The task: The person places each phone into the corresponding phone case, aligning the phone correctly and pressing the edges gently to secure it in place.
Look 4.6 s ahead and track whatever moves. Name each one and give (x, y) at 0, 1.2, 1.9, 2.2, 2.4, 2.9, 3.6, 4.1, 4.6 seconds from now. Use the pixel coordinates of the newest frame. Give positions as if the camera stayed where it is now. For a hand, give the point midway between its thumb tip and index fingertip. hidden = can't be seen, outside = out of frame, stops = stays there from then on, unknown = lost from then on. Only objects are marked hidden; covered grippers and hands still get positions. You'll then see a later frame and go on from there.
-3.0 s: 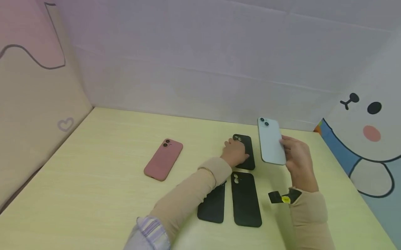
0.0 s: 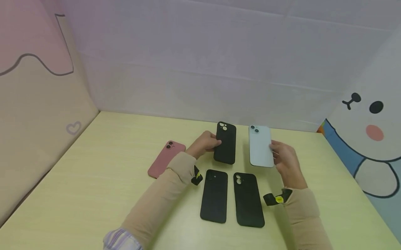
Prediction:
light blue phone: (261, 146) (243, 150) (238, 151) (237, 152) (237, 152) (236, 152) (234, 152) (233, 153) (229, 153)
black phone case: (225, 143) (218, 146) (216, 149) (216, 149) (217, 150) (217, 151) stops
left hand: (219, 141) (211, 145) (209, 147) (210, 148) (210, 149) (210, 149) stops
right hand: (270, 142) (252, 146) (246, 147) (245, 148) (244, 148) (241, 148) (237, 148) (234, 149) (232, 149)

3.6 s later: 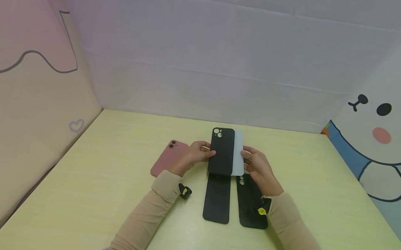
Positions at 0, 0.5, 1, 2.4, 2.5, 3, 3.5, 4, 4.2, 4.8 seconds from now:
light blue phone: (237, 153) (237, 154) (233, 154) (225, 152) (226, 151) stops
left hand: (214, 150) (215, 151) (216, 151) (219, 148) (219, 148) (219, 148) (220, 148) (221, 153) (220, 157) (220, 156)

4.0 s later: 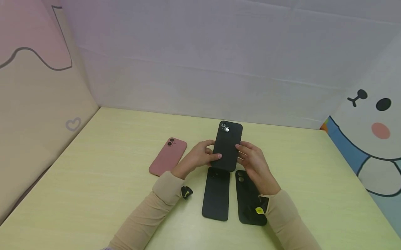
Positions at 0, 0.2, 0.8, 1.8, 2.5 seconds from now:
light blue phone: (227, 146) (227, 147) (227, 147) (223, 149) (219, 150)
black phone case: (227, 146) (227, 147) (227, 147) (223, 149) (219, 150)
left hand: (219, 150) (219, 155) (219, 154) (213, 152) (209, 149)

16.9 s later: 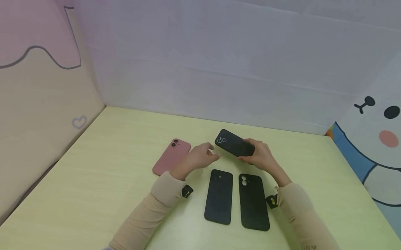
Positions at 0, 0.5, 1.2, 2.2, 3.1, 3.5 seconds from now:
light blue phone: (235, 144) (240, 145) (240, 149) stops
black phone case: (235, 144) (240, 145) (240, 149) stops
left hand: (216, 152) (223, 173) (227, 184) (228, 187) (226, 188) (226, 190)
right hand: (241, 149) (245, 148) (245, 151) (245, 152) (248, 156) (249, 172)

